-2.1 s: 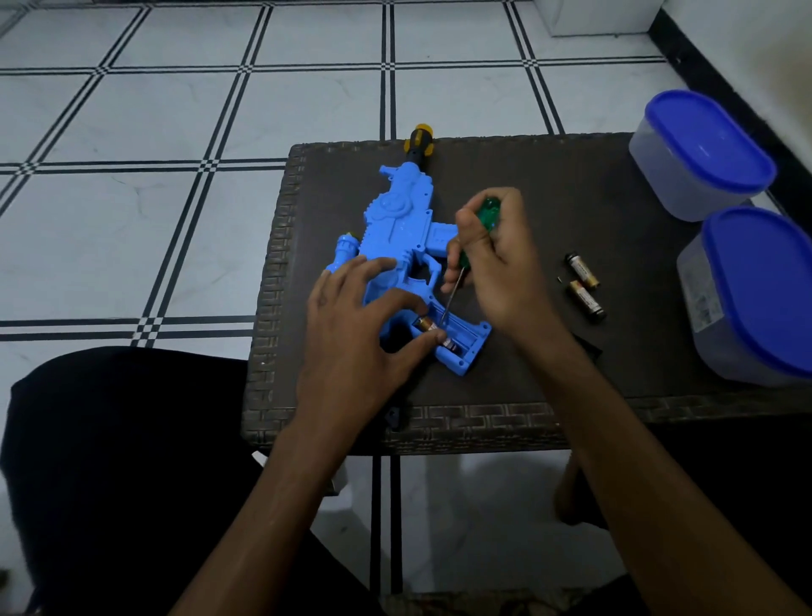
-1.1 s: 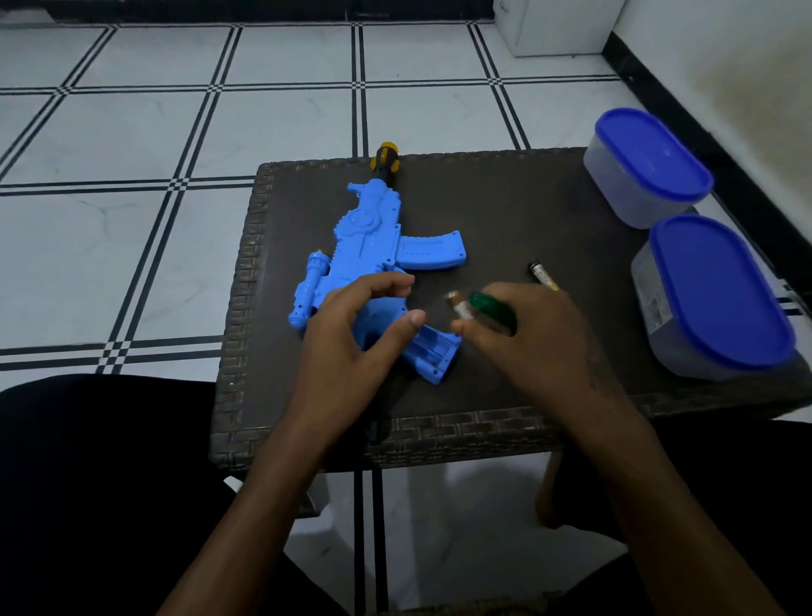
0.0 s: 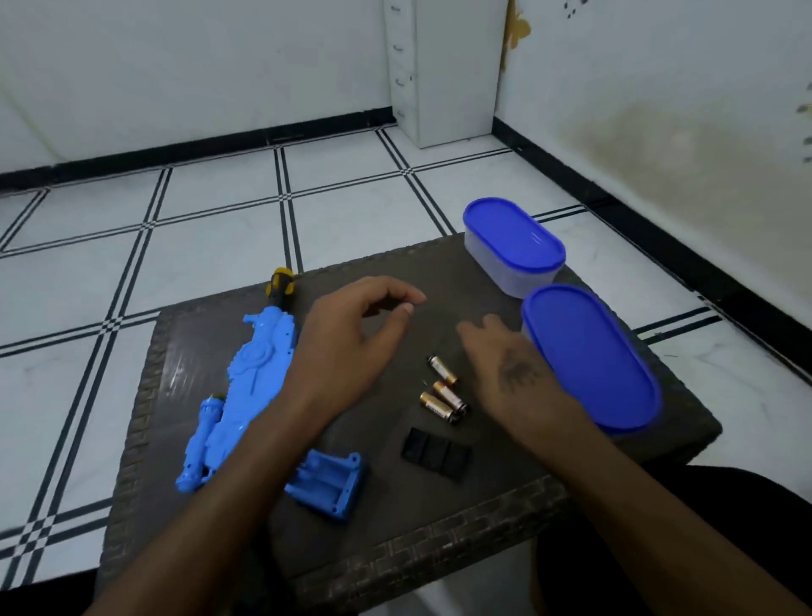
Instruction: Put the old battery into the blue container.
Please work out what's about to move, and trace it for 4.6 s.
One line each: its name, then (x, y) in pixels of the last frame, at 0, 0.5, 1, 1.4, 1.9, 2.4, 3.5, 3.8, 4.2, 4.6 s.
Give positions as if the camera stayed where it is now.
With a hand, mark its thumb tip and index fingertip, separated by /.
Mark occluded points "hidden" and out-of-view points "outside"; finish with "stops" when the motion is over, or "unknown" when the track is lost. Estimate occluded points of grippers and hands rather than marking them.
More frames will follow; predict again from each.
green screwdriver: (465, 376) (476, 361) (487, 346) (498, 376) stops
gold and black battery: (441, 370) (441, 370) (441, 370) (441, 370) (441, 370) (441, 370) (441, 370) (441, 370) (441, 370) (460, 371)
clear plastic container: (505, 264) (527, 272) (524, 272) (517, 272) (454, 313) (462, 309) (458, 293) (447, 294) stops
blue oval lid: (514, 234) (529, 238) (519, 235) (519, 231) (453, 277) (466, 272) (423, 210) (334, 241) (320, 270) (325, 278)
left hand: (404, 306)/(422, 298) (527, 262)/(539, 215) (517, 271)/(522, 246) (533, 276)/(530, 249) (418, 266)/(422, 256) (482, 295)/(437, 239) (446, 217)/(435, 224) (341, 225)/(353, 240) (318, 251)/(329, 262) (327, 263)/(333, 266)

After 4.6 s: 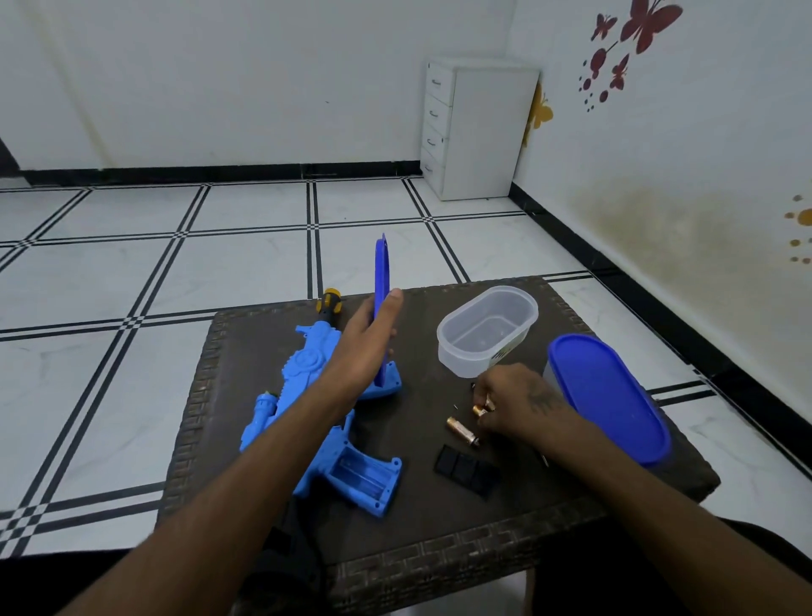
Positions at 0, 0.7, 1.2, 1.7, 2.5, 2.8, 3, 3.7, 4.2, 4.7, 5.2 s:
gold and black battery: (463, 432) (463, 432) (463, 432) (456, 404) hidden hidden hidden hidden hidden hidden hidden
gold and black battery: (481, 410) (494, 316) hidden hidden hidden hidden hidden hidden hidden hidden hidden
gold and black battery: (487, 400) (505, 309) (478, 328) (478, 328) hidden hidden hidden hidden hidden hidden hidden
clear plastic container: (487, 330) (487, 330) (487, 330) (487, 330) (504, 340) (509, 339) (511, 338) (507, 344) (496, 349) (491, 347) (537, 319)
blue oval lid: (382, 302) (389, 298) (383, 299) (392, 295) (488, 309) (503, 308) (505, 307) (500, 315) (499, 316) (495, 314) (543, 289)
left hand: (395, 288)/(394, 293) (403, 283)/(404, 291) (395, 283)/(392, 289) (405, 279)/(398, 285) (504, 326)/(463, 291) (524, 324)/(485, 292) (525, 324)/(486, 290) (514, 333)/(483, 294) (515, 322)/(484, 297) (451, 323)/(452, 333) (529, 315)/(524, 322)
right hand: (479, 414)/(477, 397) (494, 328)/(491, 312) (454, 387)/(462, 381) (461, 410)/(463, 404) (534, 276)/(527, 283) (532, 290)/(527, 287) (530, 290)/(528, 283) (525, 298)/(524, 291) (526, 299)/(523, 299) (529, 309)/(540, 288) (559, 295)/(555, 278)

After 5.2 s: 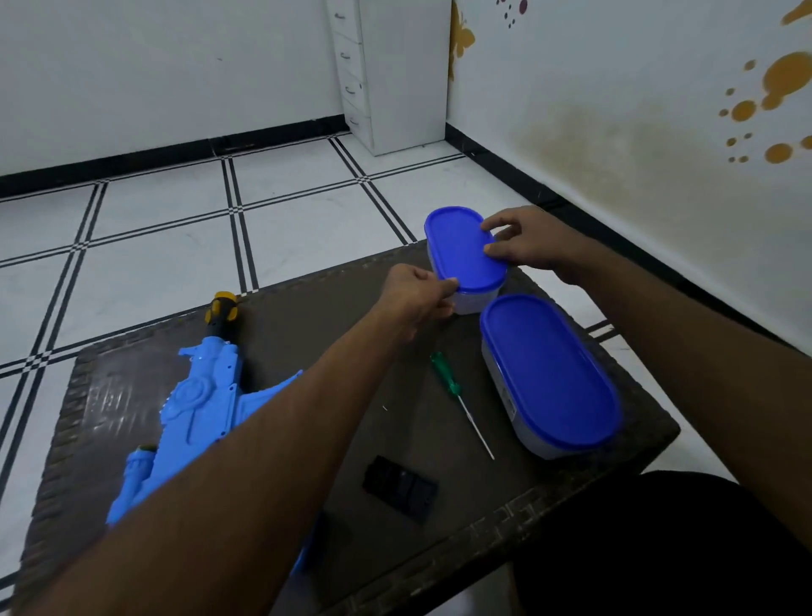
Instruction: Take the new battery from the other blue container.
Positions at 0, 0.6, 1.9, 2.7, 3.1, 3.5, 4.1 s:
clear plastic container with label: (537, 398) (537, 398) (551, 392) (549, 376) (564, 361) (558, 380) (550, 375)
blue oval lid: (551, 370) (550, 387) (557, 353) (485, 386) (514, 396) (543, 419) (542, 419)
left hand: (456, 282)/(451, 292) (443, 336)/(446, 343) (628, 407)/(502, 309) (481, 367)/(497, 368) (513, 352)/(515, 360) (492, 324)/(535, 358) (488, 325)/(528, 360)
right hand: (489, 250)/(483, 231) (517, 355)/(518, 306) (534, 299)/(562, 291) (564, 351)/(568, 324) (579, 336)/(574, 308) (561, 348)/(552, 320) (557, 354)/(558, 316)

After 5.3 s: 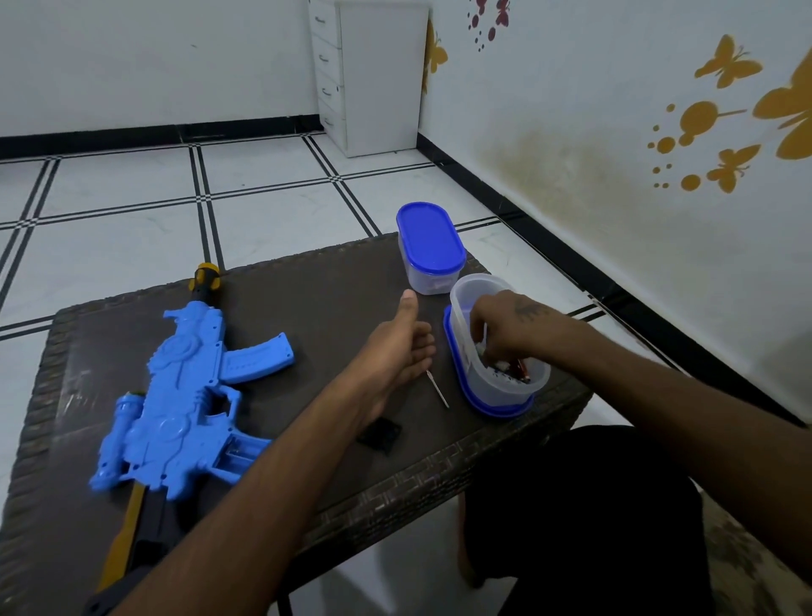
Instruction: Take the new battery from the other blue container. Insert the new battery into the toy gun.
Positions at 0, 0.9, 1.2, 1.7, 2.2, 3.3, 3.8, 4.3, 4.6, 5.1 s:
white battery: (497, 365) (473, 287) (350, 347) (276, 423) (268, 439) (249, 463) (261, 467) (251, 462) stops
left hand: (412, 292)/(433, 328) (389, 293)/(415, 305) (247, 325)/(269, 319) (213, 436)/(184, 385) (211, 435)/(182, 383) (212, 436)/(184, 385) (212, 437)/(184, 385) (209, 436)/(183, 384) (210, 435)/(184, 383) (174, 428)/(186, 382)
right hand: (482, 363)/(478, 333) (469, 296)/(454, 280) (356, 359)/(337, 344) (265, 436)/(271, 420) (268, 444)/(255, 416) (240, 472)/(235, 465) (283, 463)/(227, 432) (233, 462)/(209, 405) (269, 470)/(221, 410) (220, 458)/(208, 396)

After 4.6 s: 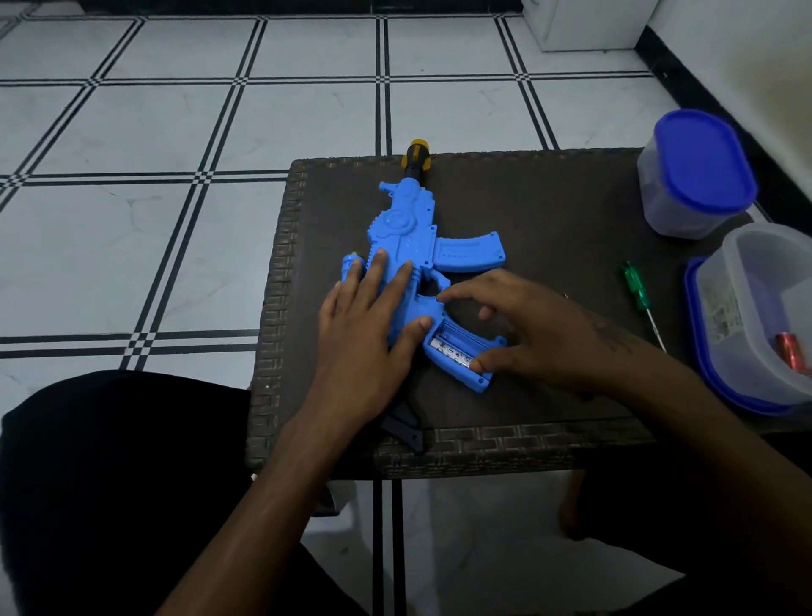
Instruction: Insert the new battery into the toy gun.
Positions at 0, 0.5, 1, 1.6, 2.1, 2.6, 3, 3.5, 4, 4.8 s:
blue toy gun: (395, 265) (397, 267) (411, 275) stops
white battery: hidden hidden hidden (774, 356) (797, 277) (496, 332) (470, 346) (450, 354) (449, 353) (464, 363)
left hand: (425, 314)/(407, 257) (409, 297)/(411, 257) (424, 301)/(410, 253) (739, 368)/(768, 330) (616, 316)/(619, 296) (419, 306)/(406, 265) (419, 305)/(405, 261) (417, 304)/(404, 259) (417, 304)/(404, 259) (710, 346)/(722, 318)
right hand: (470, 367)/(438, 294) (432, 339)/(428, 276) (579, 299)/(566, 273) (758, 364)/(743, 336) (781, 283)/(783, 258) (496, 332)/(494, 309) (472, 345)/(470, 323) (454, 358)/(438, 342) (477, 376)/(439, 350) (802, 290)/(776, 277)

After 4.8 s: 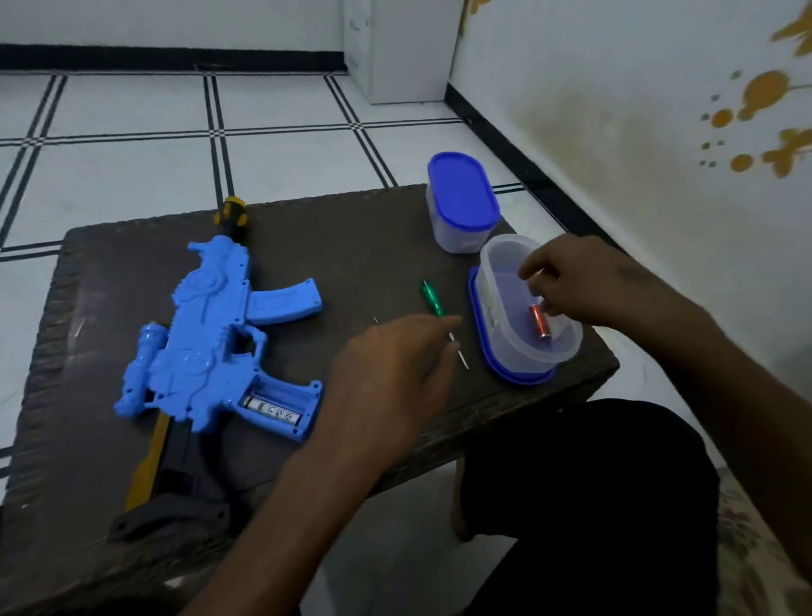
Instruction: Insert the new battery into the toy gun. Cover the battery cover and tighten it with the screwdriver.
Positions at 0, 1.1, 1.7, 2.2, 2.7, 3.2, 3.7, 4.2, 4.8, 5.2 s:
red battery: (539, 320) (532, 297) (337, 350) (289, 398) (276, 394) (277, 393) (283, 397) stops
black battery cover: (379, 381) (379, 381) (379, 381) hidden hidden hidden (380, 377) (372, 365) (332, 415) (333, 413)
left hand: (455, 343)/(464, 317) (497, 354)/(502, 311) (206, 355)/(198, 329) (214, 364)/(189, 323) (214, 365)/(190, 324) (215, 368)/(193, 326) (213, 369)/(193, 326) (220, 372)/(198, 330) stops
right hand: (529, 282)/(517, 274) (525, 317)/(521, 287) (346, 371)/(331, 338) (296, 409)/(297, 396) (296, 400)/(275, 379) (291, 411)/(278, 377) (380, 376)/(378, 355) (385, 368)/(364, 347) (354, 419)/(345, 409) (351, 443)/(336, 414)

